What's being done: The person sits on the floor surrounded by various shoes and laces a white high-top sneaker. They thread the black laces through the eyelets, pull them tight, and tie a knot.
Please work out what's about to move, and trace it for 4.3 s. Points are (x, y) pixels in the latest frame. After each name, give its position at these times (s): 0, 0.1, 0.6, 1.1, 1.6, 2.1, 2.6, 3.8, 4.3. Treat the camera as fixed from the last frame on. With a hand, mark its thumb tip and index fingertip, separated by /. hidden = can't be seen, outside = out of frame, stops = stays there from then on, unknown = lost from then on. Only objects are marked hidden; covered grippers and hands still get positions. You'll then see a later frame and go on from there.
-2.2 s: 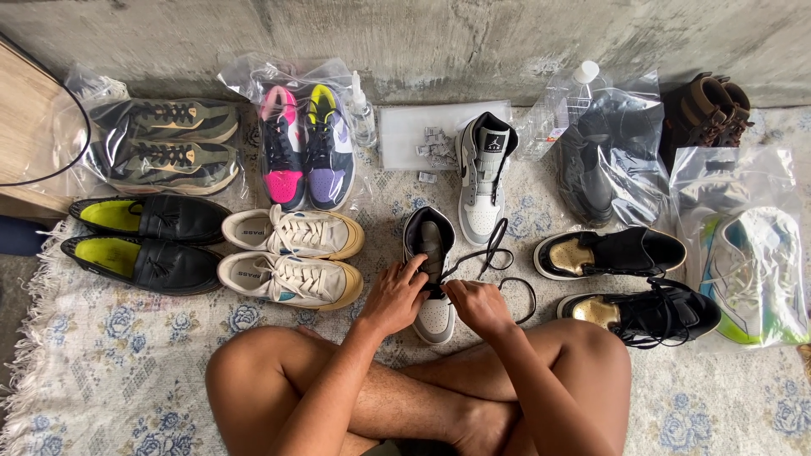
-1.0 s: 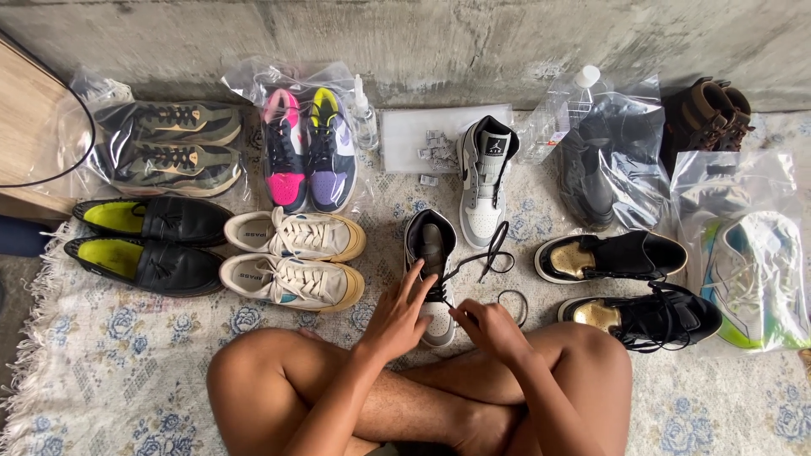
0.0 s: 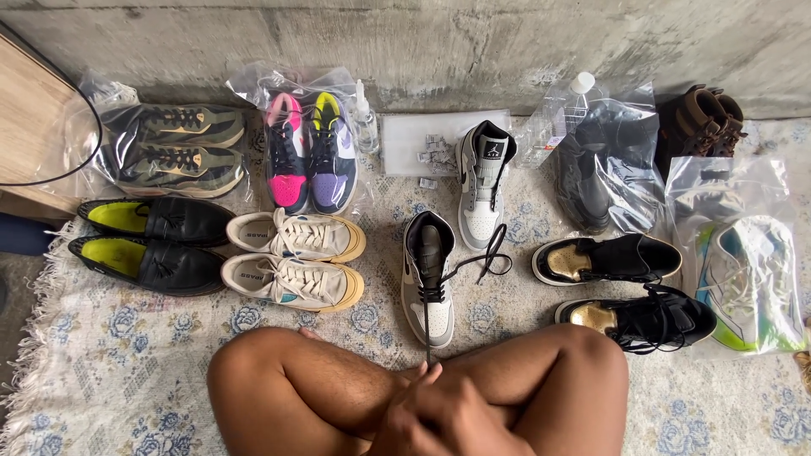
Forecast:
black shoelace: (433, 291) (435, 292) (430, 294) (435, 296) (432, 298) (434, 299) (454, 305) (558, 179) (642, 82)
left hand: (441, 413)/(445, 388) (437, 408)/(447, 389) (408, 340)/(385, 320) (429, 307)/(421, 313) (423, 331)/(420, 341) (426, 371)/(426, 372) (454, 331)/(456, 330) (561, 113)/(600, 58) unknown

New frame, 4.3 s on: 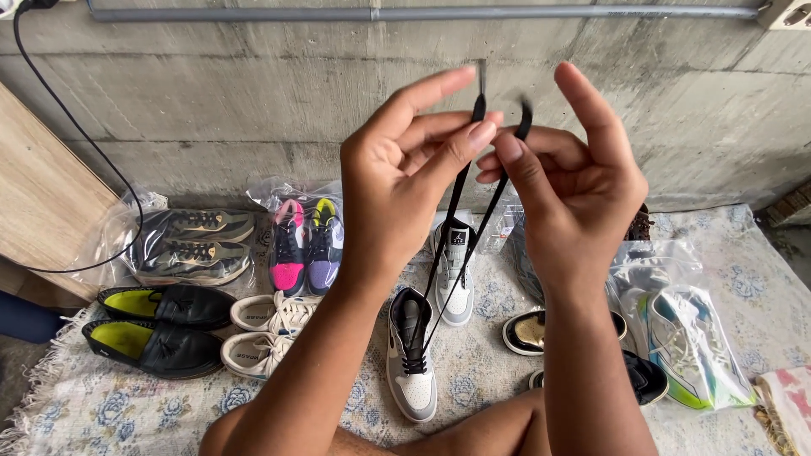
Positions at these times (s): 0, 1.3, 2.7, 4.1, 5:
black shoelace: (466, 215) (457, 253) (343, 314) (409, 385) (408, 386)
left hand: (485, 137)/(466, 72) (486, 174)/(488, 169) (288, 230)/(288, 213) (407, 391)/(398, 395) (412, 403)/(410, 413)
right hand: (506, 146)/(561, 74) (472, 193)/(467, 183) (400, 420)/(399, 420) (413, 410)/(422, 414) (410, 431)/(415, 436)

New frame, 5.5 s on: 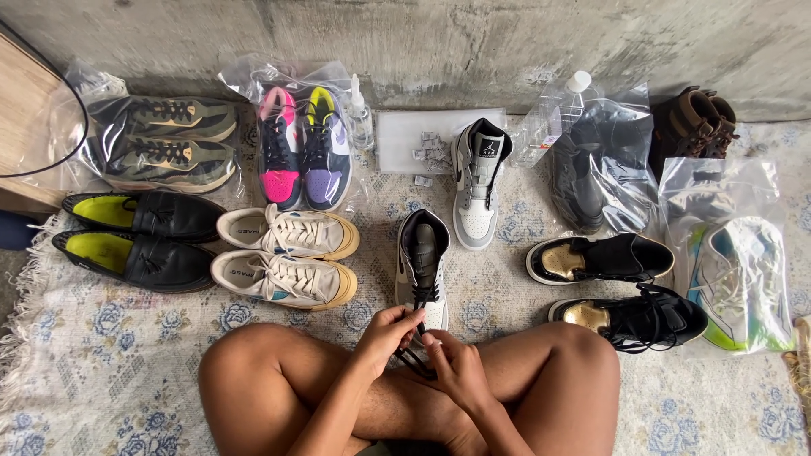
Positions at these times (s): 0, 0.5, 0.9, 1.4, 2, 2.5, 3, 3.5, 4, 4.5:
black shoelace: (422, 323) (426, 312) (444, 306) (459, 299) (436, 293) (424, 293) (455, 312) (437, 298) (451, 318) (455, 322)
left hand: (422, 314)/(421, 325) (386, 308)/(397, 310) (409, 301)/(397, 301) (434, 306)/(417, 306) (357, 298)/(355, 313) (305, 301)/(315, 316) (461, 401)/(462, 403) (412, 295)/(421, 269) (407, 329)/(408, 323) (355, 322)/(362, 320)
right hand: (427, 341)/(423, 339) (477, 324)/(467, 337) (504, 329)/(500, 355) (595, 357)/(587, 388) (683, 354)/(659, 383) (518, 309)/(515, 311) (415, 297)/(419, 285) (448, 314)/(444, 304) (509, 317)/(506, 304) (582, 329)/(574, 322)

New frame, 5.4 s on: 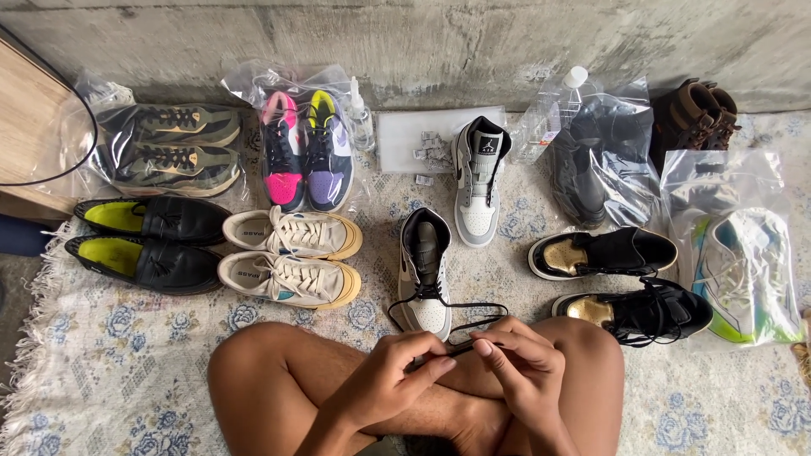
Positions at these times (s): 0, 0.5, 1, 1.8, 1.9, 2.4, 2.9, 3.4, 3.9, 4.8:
white and gray high-top sneaker: (424, 275) (424, 275) (424, 275) (442, 270) stops
black shoelace: (450, 313) (451, 306) (451, 302) (455, 305) (456, 299) (450, 298) (450, 294) (440, 295) (432, 300) (418, 280)
left hand: (451, 369)/(445, 369) (442, 360)/(440, 363) (440, 334)/(437, 345) (433, 280)/(441, 276) (437, 278)/(445, 274) (443, 284)/(447, 277) (441, 286)/(448, 281) (428, 285)/(434, 284) (391, 305)/(394, 318) (208, 328)/(215, 324)
right hand: (478, 351)/(472, 340) (453, 357)/(454, 332) (451, 343)/(455, 316) (469, 291)/(470, 285) (464, 285)/(466, 278) (457, 283)/(458, 275) (453, 280)/(461, 269) (451, 279)/(458, 272) (451, 288)/(455, 279) (449, 279)/(458, 279)

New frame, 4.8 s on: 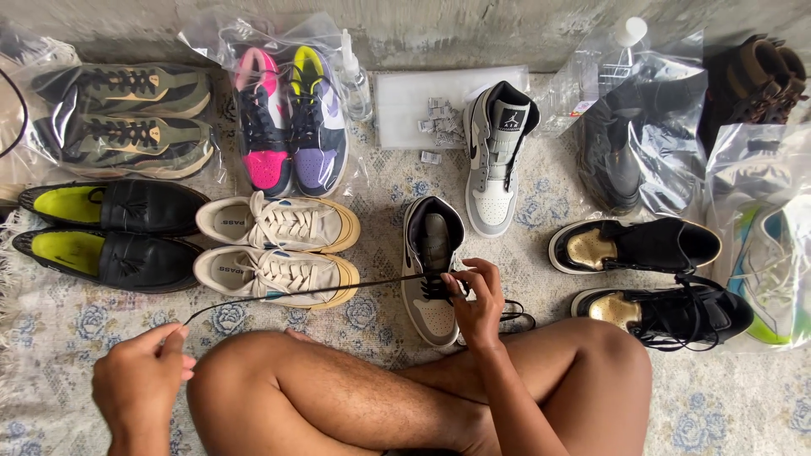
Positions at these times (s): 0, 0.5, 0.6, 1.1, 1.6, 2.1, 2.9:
black shoelace: (412, 279) (419, 276) (421, 276) (443, 282) (441, 278) (424, 278) (431, 288)
left hand: (173, 341)/(182, 334) (177, 324)/(184, 319) (196, 318)/(195, 311) (428, 267)/(428, 254) (423, 274)/(426, 262) (336, 299)/(330, 309) (420, 277)/(421, 273)
right hand: (447, 276)/(457, 277) (472, 284)/(485, 279) (476, 276)/(488, 272) (445, 250)/(476, 268) (448, 248)/(470, 254) (453, 249)/(467, 249) (436, 280)/(453, 264)

